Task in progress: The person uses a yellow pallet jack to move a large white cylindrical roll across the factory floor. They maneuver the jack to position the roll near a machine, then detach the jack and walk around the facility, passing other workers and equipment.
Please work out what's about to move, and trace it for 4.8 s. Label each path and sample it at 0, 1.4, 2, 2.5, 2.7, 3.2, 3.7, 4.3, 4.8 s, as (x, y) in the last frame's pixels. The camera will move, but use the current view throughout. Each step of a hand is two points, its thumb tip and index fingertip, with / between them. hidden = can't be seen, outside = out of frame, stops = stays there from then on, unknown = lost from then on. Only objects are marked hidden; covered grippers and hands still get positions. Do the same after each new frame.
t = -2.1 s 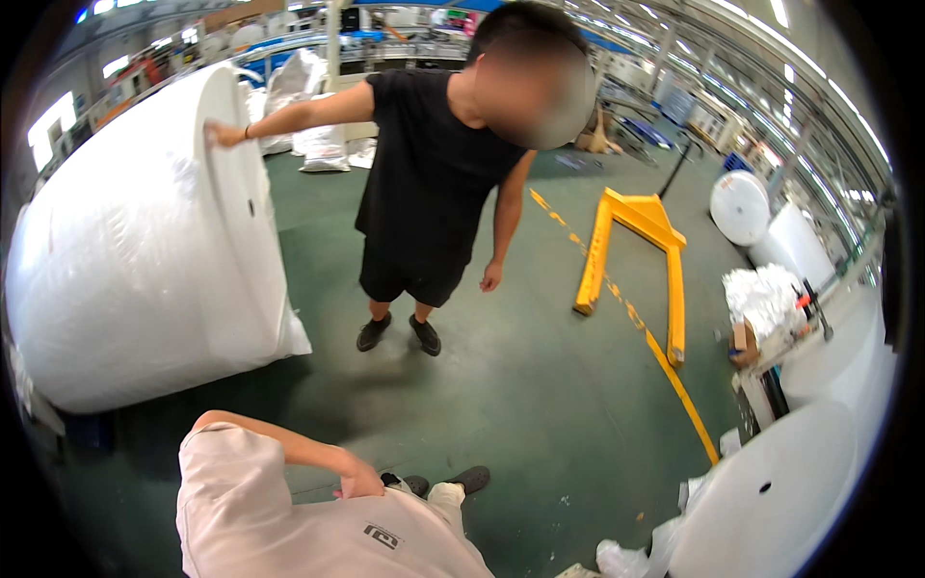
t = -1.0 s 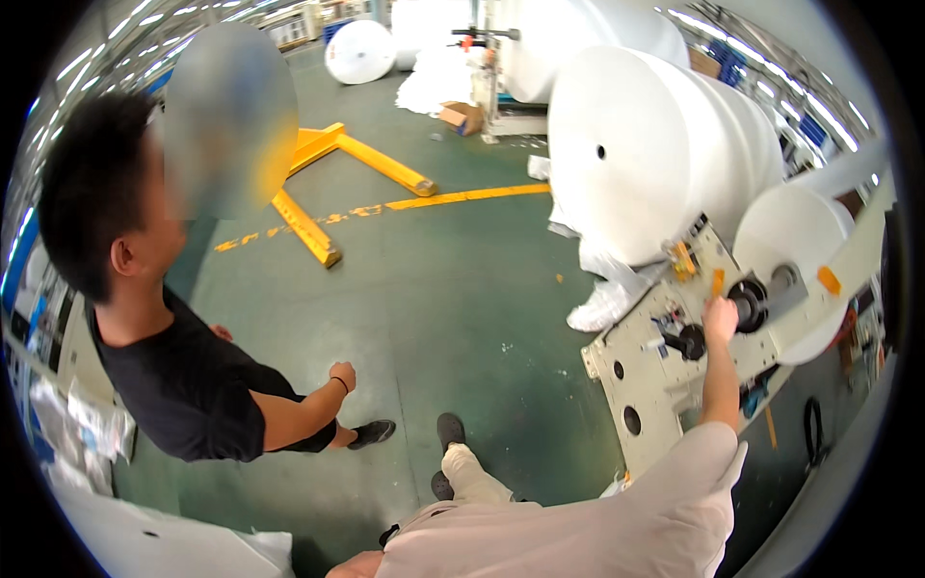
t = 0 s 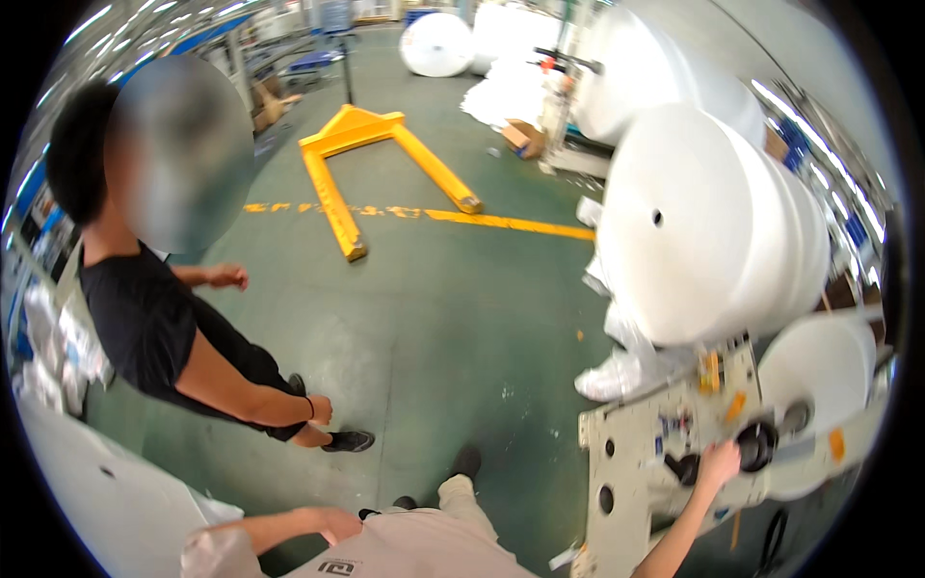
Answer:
yellow pallet jack: (356, 137) (356, 137) (356, 137) (356, 137) (356, 137) (356, 137) (356, 137) (356, 137) (366, 59)
left hand: (344, 543)/(348, 538) (390, 310)/(388, 307) (393, 223)/(394, 231) (383, 219)/(382, 227) (351, 133)/(352, 141) (361, 169)/(359, 174) (366, 134)/(365, 139) (345, 39)/(338, 42) (346, 37)/(337, 33)
right hand: (716, 446)/(723, 452) (508, 300)/(509, 301) (465, 167)/(466, 167) (425, 146)/(425, 146) (427, 144)/(428, 144) (424, 131)/(425, 130) (406, 106)/(406, 107) (422, 109)/(421, 109) (430, 107)/(433, 109)

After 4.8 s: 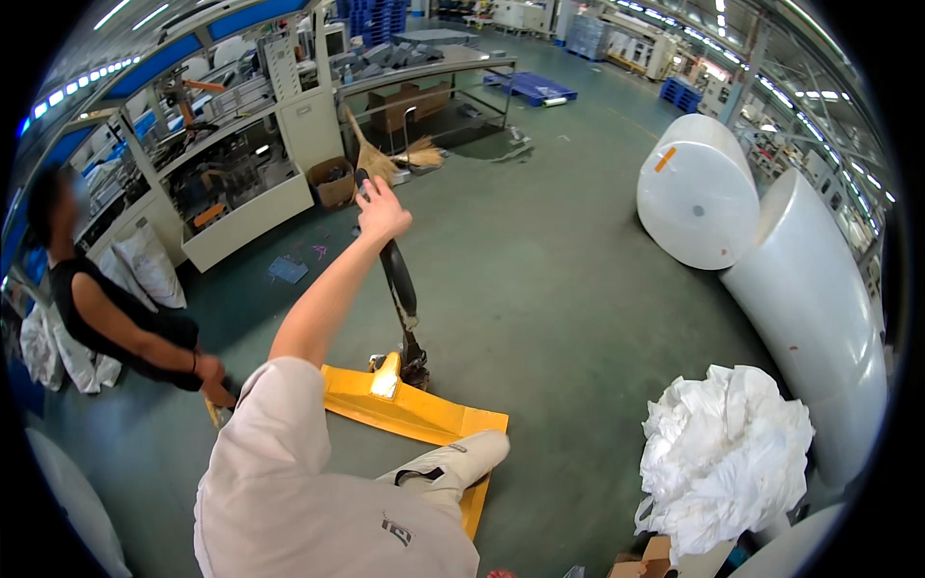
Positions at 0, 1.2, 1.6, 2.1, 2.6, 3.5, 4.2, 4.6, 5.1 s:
yellow pallet jack: (393, 407) (501, 297) (522, 254) (580, 304) (604, 239) (453, 232) (393, 354) stops
left hand: (398, 210)/(368, 176) (411, 163)/(393, 176) (521, 201)/(513, 219) (605, 257)/(607, 284) (598, 216)/(607, 236) (591, 211)/(609, 224) (630, 261)/(657, 252) (383, 291)/(386, 304) (255, 271)/(259, 273)
right hand: (489, 577)/outside (654, 354)/(654, 356) (621, 264)/(620, 265) (595, 233)/(594, 233) (577, 233)/(575, 236) (457, 221)/(459, 223) (361, 242)/(364, 244) (338, 227)/(340, 230) (310, 200)/(311, 202)

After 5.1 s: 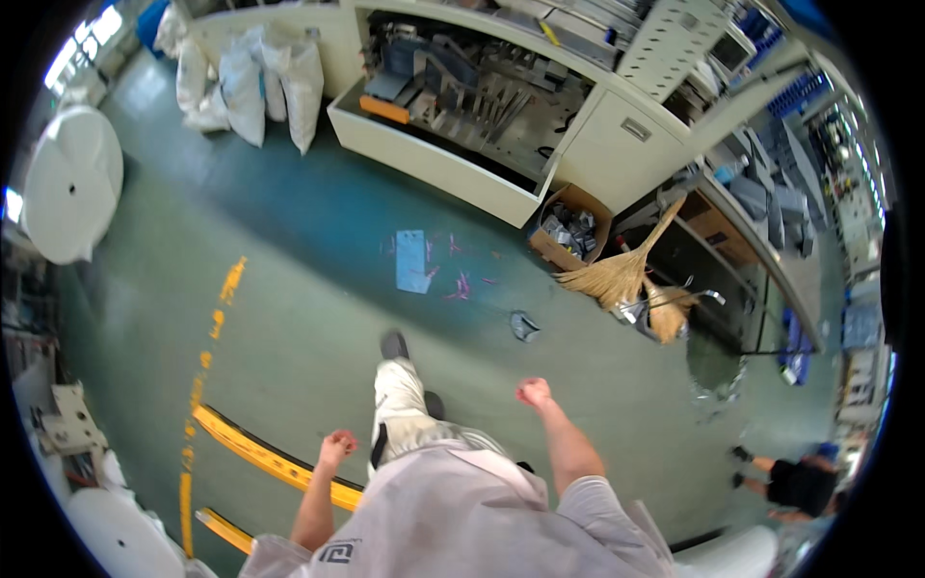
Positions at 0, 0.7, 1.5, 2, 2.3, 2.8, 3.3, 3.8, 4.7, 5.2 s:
dark gray plastic bag: hidden hidden (499, 34) (505, 46) (542, 109) (502, 199) (502, 199) (502, 199) hidden hidden
left hand: (348, 439)/(352, 438) (421, 297)/(407, 292) (472, 245)/(450, 251) (469, 252)/(450, 254) (467, 257)/(448, 259) (407, 287)/(402, 287) (381, 303)/(381, 306) (537, 334)/(531, 329) (710, 411)/(705, 409) (717, 434)/(714, 430)
right hand: (522, 387)/(519, 388) (530, 126)/(531, 122) (502, 38)/(499, 26) (504, 50)/(505, 48) (529, 99)/(527, 96) (567, 258)/(570, 259) (558, 328)/(556, 329) (551, 507)/(548, 506) (615, 514)/(615, 511) (691, 517)/(689, 516)

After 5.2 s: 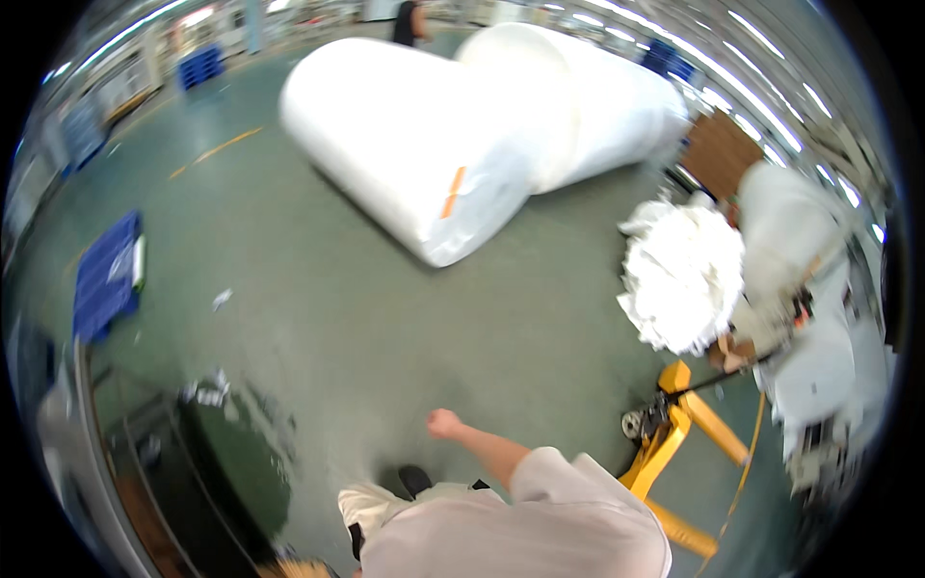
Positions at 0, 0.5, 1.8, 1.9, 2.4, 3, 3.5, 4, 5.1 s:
left hand: (351, 538)/(349, 538) (248, 339)/(247, 340) (227, 279)/(230, 286) (210, 260)/(212, 266) (212, 267)/(217, 272) (203, 245)/(208, 247) (117, 322)/(121, 325) (105, 347)/(111, 352) (54, 442)/(58, 445)
right hand: (434, 430)/(434, 430) (386, 357)/(384, 356) (300, 206)/(300, 208) (290, 204)/(289, 206) (190, 203)/(190, 203) (154, 245)/(155, 247) (125, 261)/(126, 263) (92, 293)/(93, 292) (37, 384)/(38, 384)

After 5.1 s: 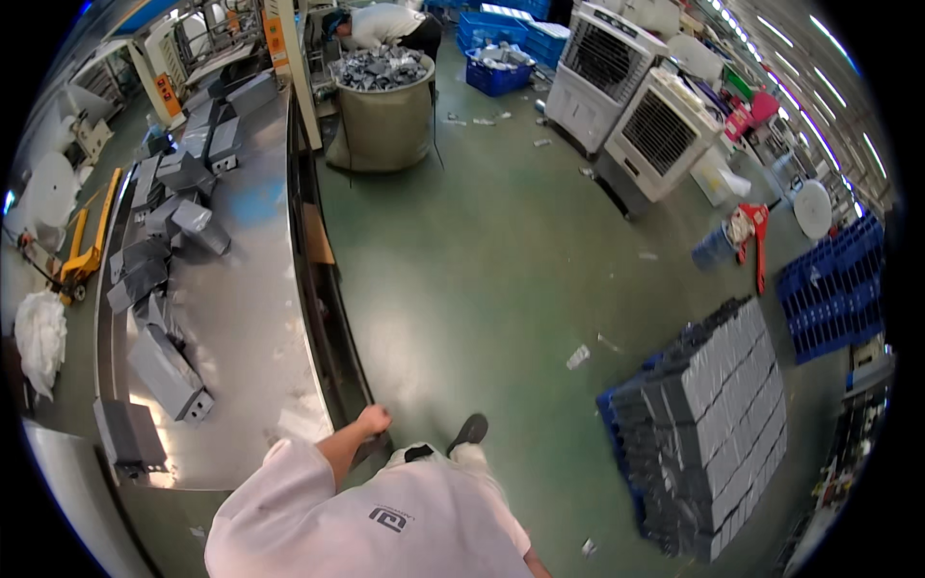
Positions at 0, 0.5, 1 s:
left hand: (389, 422)/(385, 419) (407, 373)/(401, 380) (392, 175)/(380, 173)
right hand: (510, 524)/(508, 524) (559, 300)/(557, 301) (517, 193)/(518, 194)

